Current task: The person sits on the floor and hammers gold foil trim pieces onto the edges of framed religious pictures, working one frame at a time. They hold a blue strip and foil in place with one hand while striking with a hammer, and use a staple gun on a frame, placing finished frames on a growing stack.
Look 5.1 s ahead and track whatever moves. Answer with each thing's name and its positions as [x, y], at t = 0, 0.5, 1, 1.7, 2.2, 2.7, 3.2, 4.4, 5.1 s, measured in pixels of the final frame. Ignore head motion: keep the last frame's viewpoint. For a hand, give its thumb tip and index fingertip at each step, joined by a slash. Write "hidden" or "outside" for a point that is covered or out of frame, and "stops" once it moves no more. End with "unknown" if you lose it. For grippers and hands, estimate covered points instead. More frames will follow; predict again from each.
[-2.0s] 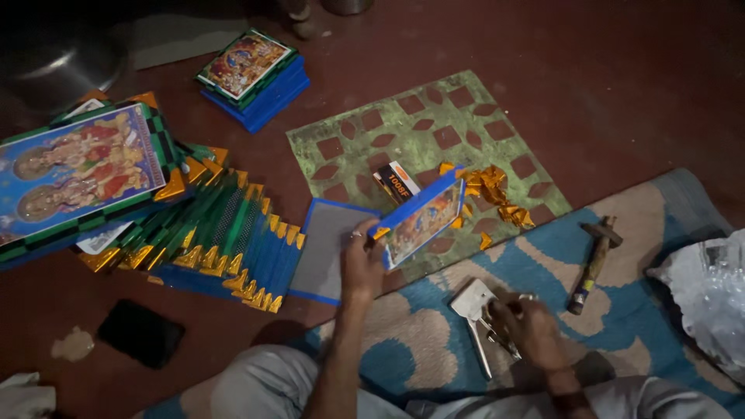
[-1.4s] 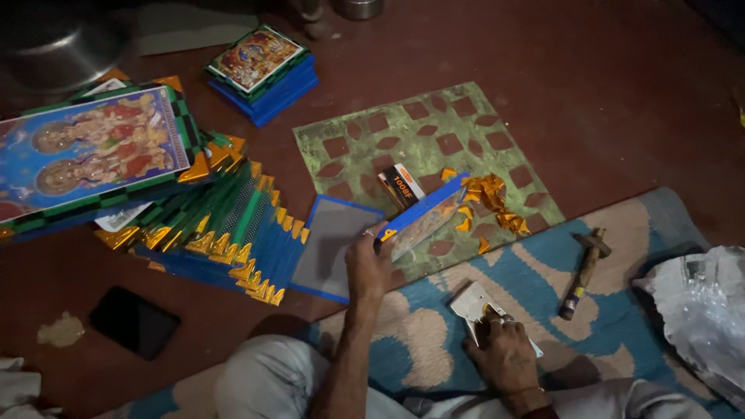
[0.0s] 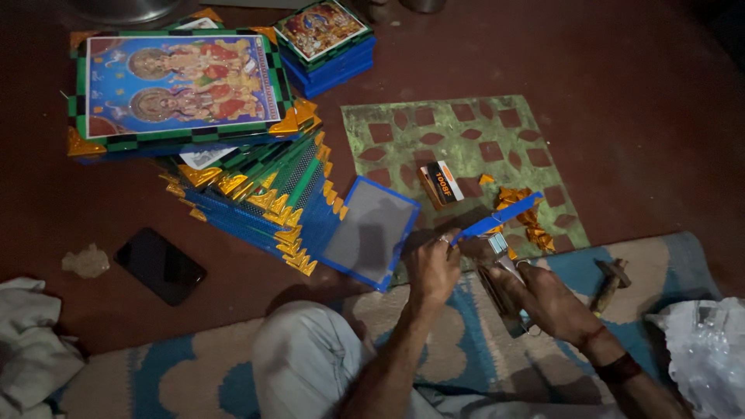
blue-edged framed deity picture: [496, 221] [503, 219] [494, 222] [490, 226] [493, 223] [494, 221] [483, 225] [407, 160] [178, 82]
silver staple gun: [503, 279] [496, 262] [500, 324] [507, 333] stops
wooden-handled hammer: [608, 287] [608, 287] [608, 287] [609, 299] [499, 264] [497, 255] [570, 282] [597, 296] [597, 296]
left hand: [458, 249]/[457, 229] [457, 252]/[458, 231] [462, 246]/[454, 230] [460, 252]/[449, 235] [463, 246]/[453, 229] [461, 250]/[454, 232] [447, 244]/[440, 227] [336, 223]/[333, 214] [86, 136]/[85, 130]
right hand: [497, 273]/[512, 292] [486, 275]/[510, 271] [489, 329]/[502, 325] [591, 294]/[602, 315] [524, 301]/[507, 305] [503, 282]/[496, 287] [566, 291]/[560, 295] [530, 286]/[537, 289] [525, 277]/[523, 293]

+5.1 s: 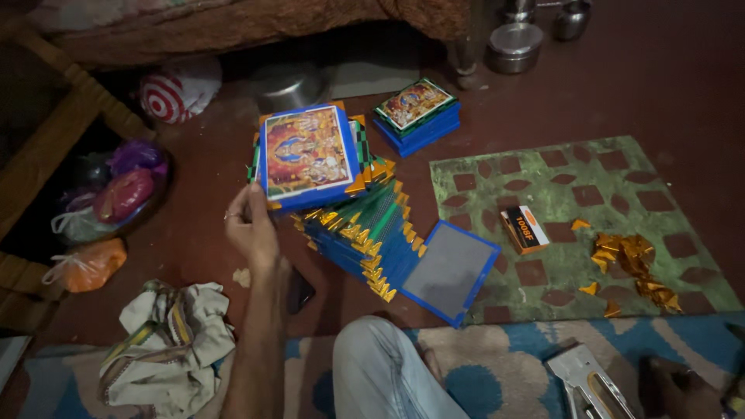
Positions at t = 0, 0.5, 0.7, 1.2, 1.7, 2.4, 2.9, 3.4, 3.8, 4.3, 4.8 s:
blue-edged framed deity picture with grey back: [451, 272] [451, 272] [451, 272] [457, 269] [540, 297] [523, 255] [522, 250] [522, 246] [520, 241] [520, 251] [520, 247]
gold foil corner piece: hidden hidden hidden hidden hidden hidden hidden hidden hidden [611, 296] [579, 265]
left hand: [255, 190]/[255, 186] [474, 268]/[463, 242] [470, 243]/[464, 218] [466, 246]/[457, 222] [551, 292]/[544, 271] [496, 272]/[514, 260] [498, 274]/[515, 259] [503, 270]/[518, 256] [502, 267]/[517, 259] [495, 274]/[512, 257] [492, 277]/[512, 259]
right hand: [643, 343]/[643, 363] [623, 338]/[627, 337] [534, 335]/[535, 325] [482, 298]/[482, 299] [553, 324]/[547, 324] [601, 306]/[609, 300] [591, 297]/[608, 297] [619, 280]/[630, 275] [605, 285]/[616, 283] [618, 302]/[633, 303] [584, 277]/[584, 257]

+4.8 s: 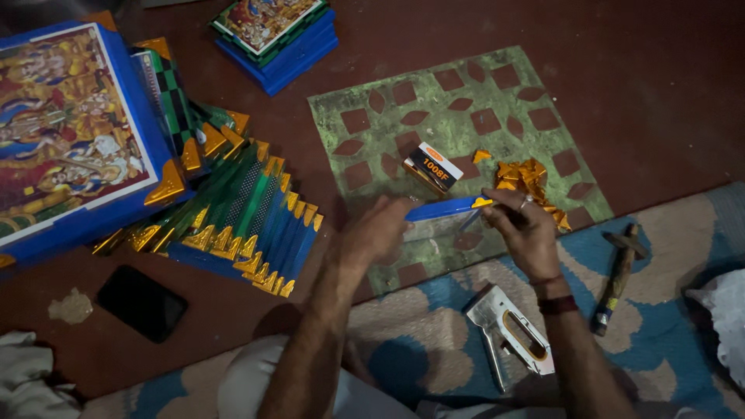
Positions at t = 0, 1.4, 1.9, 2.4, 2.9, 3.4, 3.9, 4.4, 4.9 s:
silver staple gun: [510, 333] [510, 333] [510, 333] [510, 326] [539, 256] [519, 243] [519, 237] [501, 317] [508, 331]
left hand: [398, 233]/[416, 207] [476, 221]/[466, 210] [481, 222]/[474, 207] [478, 214]/[475, 213] [485, 214]/[478, 212] [477, 210]/[476, 212] [481, 208]/[476, 204] [480, 210]/[470, 206] [478, 212]/[469, 205]
right hand: [488, 215]/[487, 193] [485, 214]/[483, 199] [500, 246]/[514, 223] [503, 354]/[524, 316] [561, 254]/[560, 272] [518, 223]/[540, 259] [518, 240]/[532, 251] [505, 333]/[524, 323] [603, 278]/[623, 288]

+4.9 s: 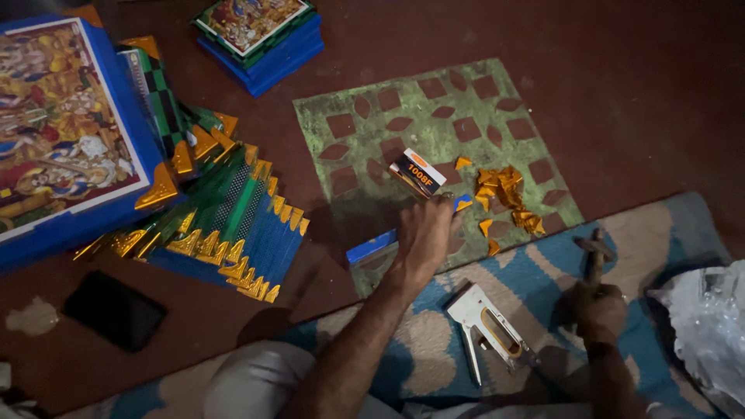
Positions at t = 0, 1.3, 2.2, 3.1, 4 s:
blue-edged framed deity picture with grey back: [407, 233] [410, 232] [438, 191] [478, 191] [487, 193]
silver staple gun: [487, 328] [487, 328] [476, 321] [525, 278] [518, 254]
wooden-handled hammer: [594, 274] [483, 221] [587, 314] stops
gold foil corner piece: [463, 205] hidden [416, 173] [457, 222] hidden
left hand: [460, 215]/[451, 209] [461, 218]/[450, 213] [417, 185]/[411, 156] [463, 222]/[456, 202] [465, 230]/[463, 204]
right hand: [573, 278]/[590, 287] [501, 248]/[497, 239] [489, 330]/[502, 311] [536, 285]/[537, 286] [512, 246]/[538, 270]

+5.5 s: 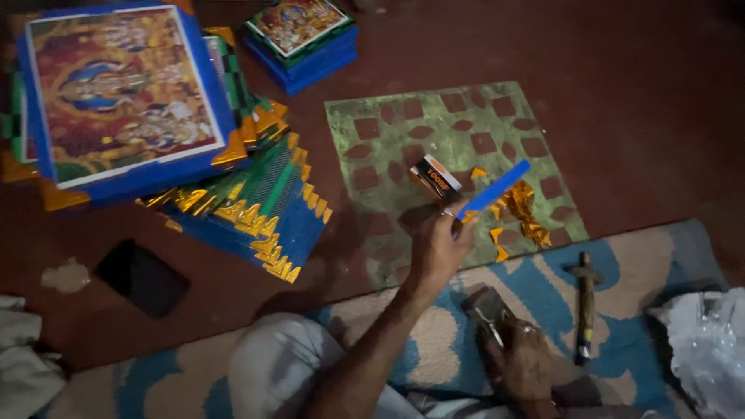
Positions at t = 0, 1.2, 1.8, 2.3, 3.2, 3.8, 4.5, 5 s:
blue-edged framed deity picture with grey back: [494, 193] [500, 205] [501, 204] [497, 204] [439, 218] [447, 215] [446, 219] [437, 225]
silver staple gun: [492, 322] [501, 335] stops
wooden-handled hammer: [584, 305] [523, 239] [526, 239] [517, 235] [587, 300] stops
gold foil corner piece: [470, 216] [477, 229] [478, 228] [472, 225] hidden hidden hidden [397, 229]
gold foil corner piece: [496, 234] [496, 234] [496, 234] [496, 234] [492, 236] [477, 205] [477, 207] [482, 210]
left hand: [474, 220]/[466, 203] [483, 230]/[474, 213] [480, 228]/[470, 221] [478, 231]/[469, 211] [424, 220]/[430, 194] [438, 216]/[451, 198] [449, 223]/[451, 202] [479, 217]/[469, 202]
right hand: [495, 336]/[496, 320] [535, 262]/[525, 244] [531, 249]/[517, 250] [532, 263]/[514, 263] [498, 248]/[506, 232] [490, 220]/[488, 208] [481, 213]/[476, 194] [486, 222]/[482, 206]

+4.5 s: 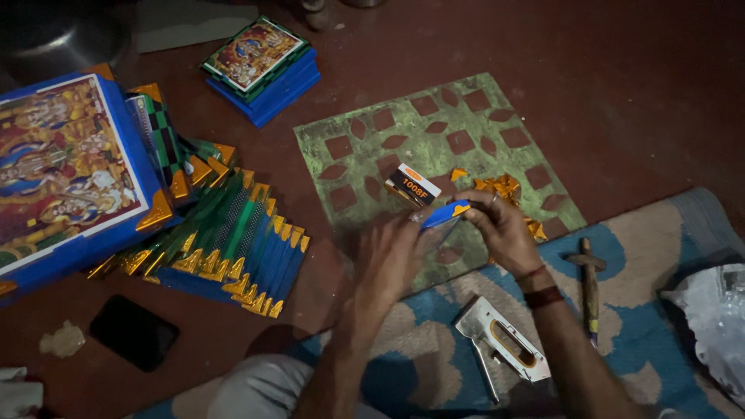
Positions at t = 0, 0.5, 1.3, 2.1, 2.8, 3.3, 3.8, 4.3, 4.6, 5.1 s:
blue-edged framed deity picture with grey back: [428, 228] [422, 234] [438, 229] [436, 236] [435, 231] [426, 237] [428, 237] [428, 239] [427, 240] [404, 228]
silver staple gun: [502, 343] [502, 343] [522, 326] [507, 253] [530, 298] [501, 343] stops
wooden-handled hammer: [589, 291] [589, 291] [589, 291] [589, 291] [589, 291] [589, 291] [572, 256] [490, 223] [485, 219] [584, 290]
gold foil corner piece: hidden [380, 246] [401, 250] [410, 250] [397, 250] [384, 257] [388, 258] [393, 261] [391, 259] [362, 255]
gold foil corner piece: [461, 209] [466, 212] [475, 210] [473, 210] [472, 209] [469, 213] [468, 214] [467, 218] [458, 211] [443, 201]
left hand: [430, 233]/[429, 211] [461, 222]/[449, 208] [466, 220]/[462, 207] [470, 219]/[468, 221] [472, 218]/[460, 211] [463, 223]/[450, 212] [464, 223]/[450, 217] [469, 229]/[456, 220] [466, 226]/[453, 222] [437, 215]/[423, 203]
right hand: [466, 215]/[458, 197] [474, 223]/[468, 207] [528, 331]/[533, 330] [517, 232]/[538, 253] [528, 298]/[539, 286] [541, 302]/[551, 298] [580, 273]/[568, 273] [518, 248]/[519, 257] [514, 251]/[514, 245] [576, 281]/[586, 282]

